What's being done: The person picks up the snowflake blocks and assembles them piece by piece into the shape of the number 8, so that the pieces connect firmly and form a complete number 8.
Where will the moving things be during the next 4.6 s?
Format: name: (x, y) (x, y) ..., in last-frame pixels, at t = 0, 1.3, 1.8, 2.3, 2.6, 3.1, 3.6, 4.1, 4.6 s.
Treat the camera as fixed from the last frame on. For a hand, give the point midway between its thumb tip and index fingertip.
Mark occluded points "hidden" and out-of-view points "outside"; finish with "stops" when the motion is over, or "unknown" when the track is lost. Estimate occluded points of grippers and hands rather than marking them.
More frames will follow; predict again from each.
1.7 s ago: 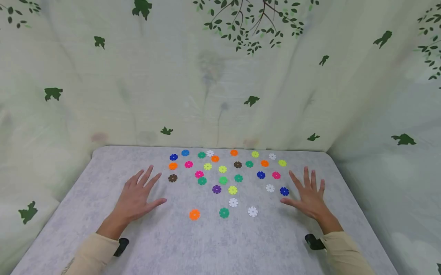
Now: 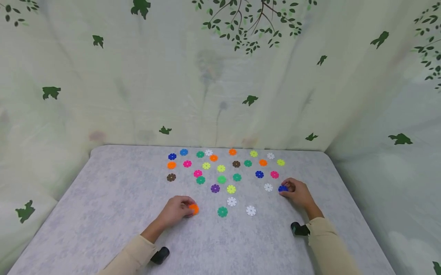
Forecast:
orange snowflake block: (194, 209) (202, 192) (203, 194) (203, 197) (203, 198) stops
dark blue snowflake block: (283, 189) (215, 186) (209, 184) (208, 188) (207, 191) (207, 193) (208, 194) (206, 192) (206, 190)
left hand: (189, 208) (197, 188) (197, 188) (197, 190) (197, 192) (198, 192) (201, 195) (200, 193) (200, 191)
right hand: (275, 189) (209, 184) (205, 183) (203, 186) (201, 188) (202, 191) (207, 191) (224, 202) (222, 198)

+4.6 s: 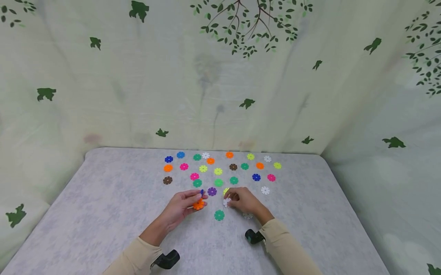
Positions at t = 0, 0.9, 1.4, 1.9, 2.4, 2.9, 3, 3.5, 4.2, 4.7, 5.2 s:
orange snowflake block: (198, 204) (201, 205) (202, 205) (202, 209) (198, 208) (197, 208) (197, 209) (198, 209) (198, 210) (197, 212) (206, 222)
dark blue snowflake block: (203, 193) (204, 194) (205, 195) (203, 201) (199, 200) (199, 200) (199, 200) (200, 200) (200, 201) (199, 203) (206, 214)
white snowflake block: (227, 202) (208, 186) (208, 189) (207, 193) (202, 192) (202, 192) (202, 192) (203, 192) (203, 194) (203, 195) (207, 207)
green snowflake block: (219, 215) (219, 215) (219, 215) (219, 215) (219, 215) (220, 213) (219, 203) (213, 186) (210, 188) (209, 192) (211, 200)
left hand: (197, 194) (199, 195) (200, 194) (201, 193) (194, 190) (194, 190) (194, 190) (195, 190) (196, 191) (196, 193) (204, 199)
right hand: (219, 201) (203, 184) (200, 185) (199, 188) (212, 211) (213, 209) (212, 200) (207, 184) (205, 186) (204, 190) (206, 197)

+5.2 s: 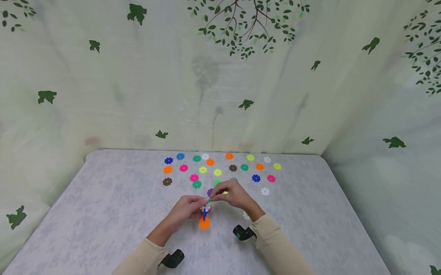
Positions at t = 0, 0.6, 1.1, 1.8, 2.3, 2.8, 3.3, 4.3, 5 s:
orange snowflake block: (205, 223) (209, 226) (211, 225) (211, 226) (210, 227) (209, 231) (213, 235) stops
dark blue snowflake block: (205, 215) (205, 217) (207, 218) (208, 220) (207, 220) (206, 223) (209, 228) stops
white snowflake block: (205, 208) (203, 210) (205, 211) (205, 213) (205, 214) (204, 216) (205, 221) stops
green snowflake block: (209, 201) (206, 203) (206, 203) (207, 203) (206, 204) (207, 206) (205, 213) stops
white snowflake block: (246, 216) (246, 216) (244, 210) (210, 194) (208, 197) (208, 199) (207, 204) stops
yellow snowflake block: (226, 192) (226, 192) (226, 192) (226, 192) (226, 192) (226, 192) (226, 192) (216, 197) (212, 199)
right hand: (205, 198) (234, 209) (237, 210) (205, 192) (202, 194) (203, 197) (207, 195) (210, 196) (206, 199)

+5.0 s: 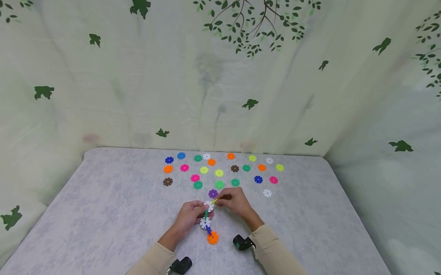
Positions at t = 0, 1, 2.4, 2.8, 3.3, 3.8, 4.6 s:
orange snowflake block: (213, 238) (221, 239) (222, 238) (222, 238) (218, 240) (218, 240) (225, 241)
dark blue snowflake block: (209, 230) (214, 234) (215, 234) (215, 234) (211, 236) (211, 236) (217, 239)
white snowflake block: (205, 223) (208, 229) (208, 230) (209, 230) (205, 231) (205, 231) (210, 236)
green snowflake block: (206, 215) (206, 222) (206, 223) (207, 223) (204, 222) (203, 223) (206, 230)
white snowflake block: (209, 206) (207, 214) (207, 216) (206, 216) (206, 215) (204, 215) (203, 222)
yellow snowflake block: (215, 201) (210, 205) (210, 206) (209, 206) (209, 206) (207, 207) (205, 214)
white snowflake block: (267, 193) (267, 193) (215, 198) (214, 200) (213, 201) (211, 202) (208, 206)
right hand: (208, 200) (229, 194) (209, 195) (208, 197) (207, 197) (204, 199) (208, 194)

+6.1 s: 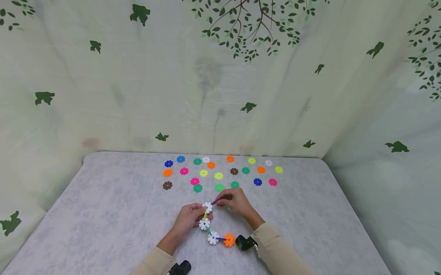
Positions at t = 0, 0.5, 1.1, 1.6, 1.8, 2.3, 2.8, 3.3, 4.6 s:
orange snowflake block: (229, 240) (226, 244) (233, 243) (235, 234) (235, 235) (237, 230) (238, 230) (239, 226) (242, 222)
dark blue snowflake block: (221, 239) (218, 242) (224, 243) (227, 236) (228, 237) (229, 233) (230, 234) (232, 230) (237, 227)
white snowflake block: (214, 238) (211, 239) (217, 241) (220, 237) (220, 237) (222, 235) (223, 235) (225, 234) (230, 231)
green snowflake block: (209, 231) (207, 232) (212, 235) (214, 233) (213, 233) (216, 232) (215, 233) (218, 231) (224, 233)
white snowflake block: (205, 224) (203, 225) (207, 229) (207, 229) (207, 228) (209, 228) (209, 228) (210, 229) (217, 231)
yellow snowflake block: (205, 215) (204, 217) (207, 221) (205, 221) (206, 220) (206, 221) (206, 221) (207, 222) (211, 226)
white snowflake block: (207, 207) (206, 209) (209, 213) (205, 214) (206, 214) (205, 214) (205, 215) (205, 216) (207, 219)
purple snowflake block: (215, 202) (213, 203) (213, 206) (209, 204) (210, 204) (209, 205) (209, 206) (208, 209) hidden
green snowflake block: (235, 185) (235, 185) (235, 185) (235, 185) (235, 185) (225, 191) (214, 199) (211, 201) (211, 203)
right hand: (210, 201) (206, 203) (207, 205) (226, 187) (228, 185) (218, 189) (207, 196) (204, 198) (203, 200)

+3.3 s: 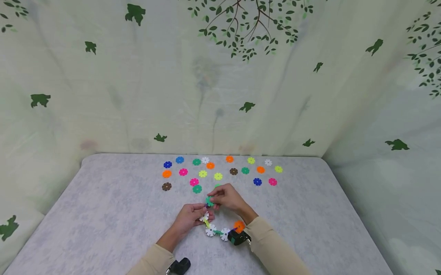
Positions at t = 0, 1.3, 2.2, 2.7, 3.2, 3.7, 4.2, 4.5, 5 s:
green snowflake block: (218, 232) (224, 234) (224, 234) (224, 234) (224, 233) (223, 234) (219, 236) (220, 237) (224, 240)
white snowflake block: (210, 230) (216, 232) (216, 234) (216, 234) (216, 233) (216, 234) (212, 235) (212, 236) (216, 241)
yellow snowflake block: (207, 223) (211, 227) (211, 229) (210, 229) (210, 228) (209, 229) (207, 229) (207, 230) (210, 236)
white snowflake block: (205, 217) (206, 220) (205, 222) (205, 223) (205, 222) (204, 223) (203, 222) (203, 223) (204, 230)
purple snowflake block: (207, 209) hidden (206, 214) (206, 214) (205, 215) (205, 214) (204, 214) (204, 215) (203, 223)
green snowflake block: (210, 202) (210, 204) (208, 207) (207, 206) (208, 206) (207, 207) (207, 207) (208, 208) (204, 215)
dark blue snowflake block: (258, 182) (258, 182) (256, 181) (221, 197) (214, 201) (213, 201) (212, 202) (212, 203) (211, 206)
right hand: (203, 199) (202, 201) (251, 181) (218, 197) (210, 201) (209, 201) (207, 201) (206, 202) (215, 195)

